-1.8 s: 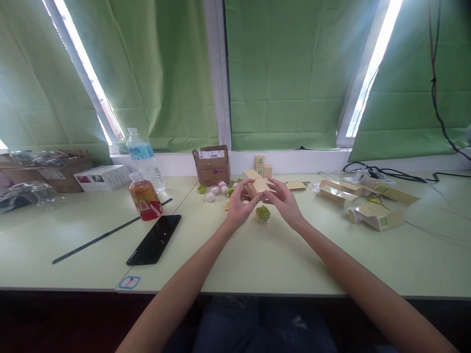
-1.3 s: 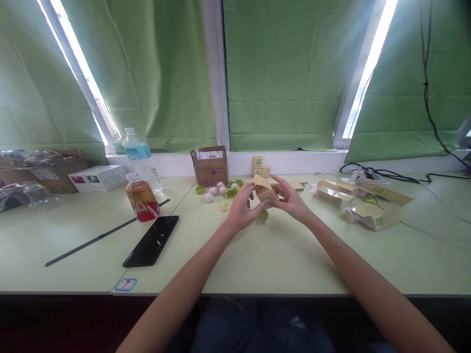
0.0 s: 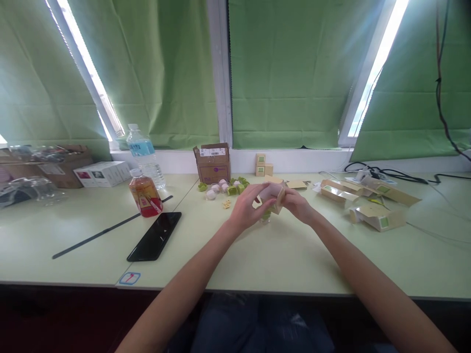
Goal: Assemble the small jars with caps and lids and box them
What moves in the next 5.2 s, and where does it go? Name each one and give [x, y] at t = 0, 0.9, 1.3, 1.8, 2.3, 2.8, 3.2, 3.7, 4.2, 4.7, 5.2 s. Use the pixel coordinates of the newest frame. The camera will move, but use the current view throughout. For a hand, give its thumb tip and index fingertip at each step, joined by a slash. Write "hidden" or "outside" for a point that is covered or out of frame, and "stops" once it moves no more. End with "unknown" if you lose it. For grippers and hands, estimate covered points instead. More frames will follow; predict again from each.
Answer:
small kraft box with green label: [273, 197] [281, 195] [275, 206] [269, 209] [268, 207] [268, 206] [266, 206] [264, 206] [264, 209] stops
small clear jar with green lid: [266, 217] [263, 211] [270, 195] [262, 195] hidden hidden hidden hidden hidden hidden hidden
left hand: [274, 202]/[273, 185] [271, 220]/[265, 195] [279, 208]/[270, 190] [270, 203]/[265, 192] [269, 203]/[267, 197] [268, 207]/[268, 203] [269, 207]/[267, 198] [265, 200]/[264, 197] [265, 203]/[268, 200] [264, 210]/[268, 201] [265, 209]/[270, 202]
right hand: [281, 201]/[271, 198] [280, 186]/[281, 195] [274, 191]/[270, 199] [271, 193]/[267, 201] [271, 191]/[267, 200] [267, 196]/[269, 204] [269, 197]/[266, 203] [265, 200]/[266, 201] [269, 201]/[270, 199] [269, 206]/[264, 201] [268, 207]/[263, 201]

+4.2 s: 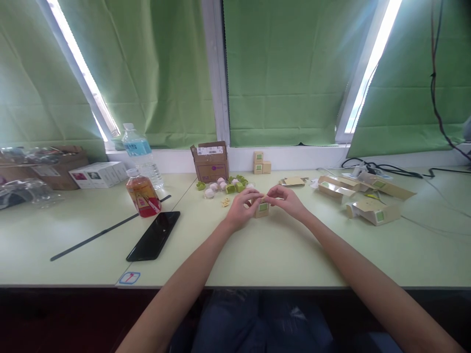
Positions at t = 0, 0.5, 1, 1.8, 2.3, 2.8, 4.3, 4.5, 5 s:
small kraft box with green label: [262, 207] [262, 208] [262, 208] [264, 201] [257, 197] [258, 198] [261, 200] [263, 199] [257, 197]
left hand: [262, 200]/[266, 198] [262, 207]/[266, 198] [263, 206]/[267, 199] [271, 212]/[264, 183] [263, 195]/[259, 191] [260, 196]/[258, 187] [261, 192]/[263, 197] [262, 193]/[265, 190] [265, 204]/[258, 189]
right hand: [267, 198]/[268, 196] [266, 203]/[261, 199] [266, 204]/[261, 198] [264, 190]/[259, 199] [261, 196]/[259, 189] [261, 201]/[260, 188] [257, 206]/[256, 189] [261, 199]/[260, 188] [263, 200]/[260, 188]

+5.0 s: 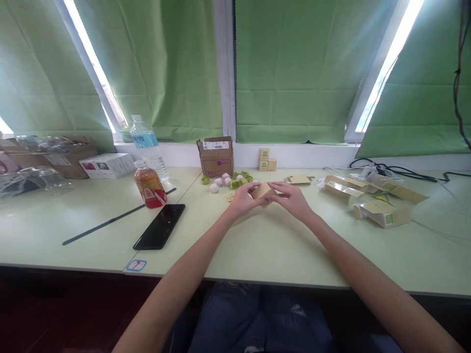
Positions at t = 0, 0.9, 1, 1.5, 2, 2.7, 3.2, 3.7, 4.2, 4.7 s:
small kraft box with green label: [263, 193] [259, 194] [265, 194] [265, 193] [262, 197] [264, 193] [263, 197] [275, 184] [251, 188] [265, 194]
left hand: [271, 201]/[264, 186] [267, 196]/[261, 178] [265, 197]/[265, 180] [266, 210]/[262, 176] [265, 209]/[266, 189] [258, 193]/[267, 180] [261, 200]/[268, 183] [268, 190]/[264, 180] [252, 180]/[249, 181] [264, 195]/[260, 195]
right hand: [268, 196]/[265, 185] [268, 189]/[264, 194] [261, 197]/[265, 197] [265, 204]/[267, 186] [266, 208]/[264, 188] [272, 196]/[264, 182] [270, 203]/[265, 184] [267, 193]/[283, 180] [262, 197]/[268, 189] [268, 200]/[270, 179]

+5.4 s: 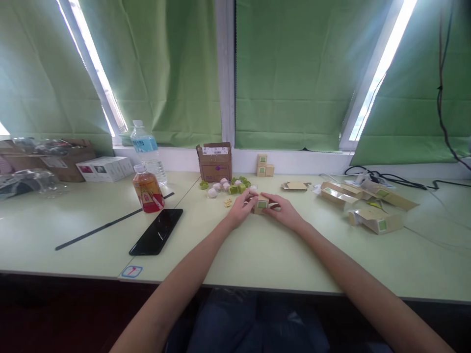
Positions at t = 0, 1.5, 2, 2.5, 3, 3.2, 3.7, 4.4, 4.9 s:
small kraft box with green label: [261, 204] [270, 162] stops
left hand: [258, 197]/[257, 196] [260, 223]/[265, 212] [254, 217]/[260, 210] [258, 222]/[258, 211] [248, 280]/[247, 246] [253, 282]/[245, 241] [260, 288]/[247, 239] [258, 277]/[249, 235] [262, 245]/[250, 220]
right hand: [265, 209]/[261, 194] [268, 173]/[273, 170] [271, 186]/[271, 189] [277, 234]/[272, 222] [339, 318]/[341, 282] [328, 292]/[320, 255] [309, 280]/[300, 239] [304, 296]/[298, 235] [288, 245]/[289, 221]

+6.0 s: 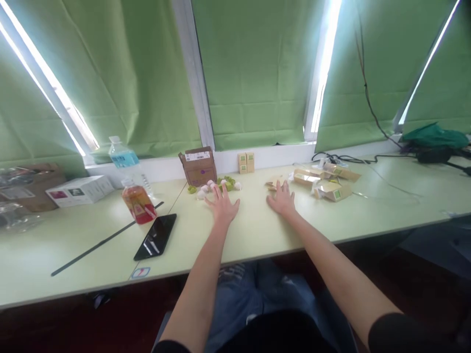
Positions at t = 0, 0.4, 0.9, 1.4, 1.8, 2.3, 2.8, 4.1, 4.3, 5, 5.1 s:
small clear jar with white insert: [238, 185] [238, 185] [238, 185] [237, 188] [245, 192] [247, 194] [244, 194] [248, 195] [247, 193] stops
left hand: [239, 197]/[224, 182] [232, 190]/[224, 179] [232, 192]/[235, 179] [239, 192]/[238, 193] [246, 191]/[248, 191] [247, 192]/[249, 198] [250, 195]/[249, 194] [248, 195]/[243, 196] [246, 195]/[243, 193] [245, 199]/[246, 190] [245, 198]/[246, 190]
right hand: [269, 194]/[279, 180] [269, 187]/[271, 181] [257, 192]/[255, 186] [255, 195]/[253, 196] [248, 202]/[247, 184] [246, 202]/[246, 186] [248, 200]/[245, 186] stops

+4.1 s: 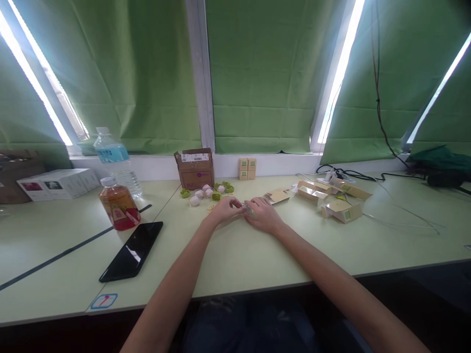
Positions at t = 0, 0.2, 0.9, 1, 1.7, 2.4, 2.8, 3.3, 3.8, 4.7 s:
green plastic lid: hidden hidden hidden hidden hidden [228, 201] [238, 213] [232, 219] stops
left hand: [247, 209]/[241, 209] [245, 209]/[241, 205] [243, 213]/[245, 203] [244, 212]/[245, 202] [241, 197]/[239, 201] [230, 204]/[230, 197] [241, 203]/[236, 211] [220, 205]/[212, 207] [222, 200]/[221, 202] [248, 210]/[242, 213]
right hand: [247, 215]/[244, 204] [249, 211]/[244, 202] [250, 210]/[242, 201] [249, 212]/[244, 201] [247, 211]/[249, 203] [249, 209]/[251, 201] [246, 211]/[244, 208] [236, 223]/[234, 217] [241, 218]/[236, 216] [244, 210]/[239, 208]

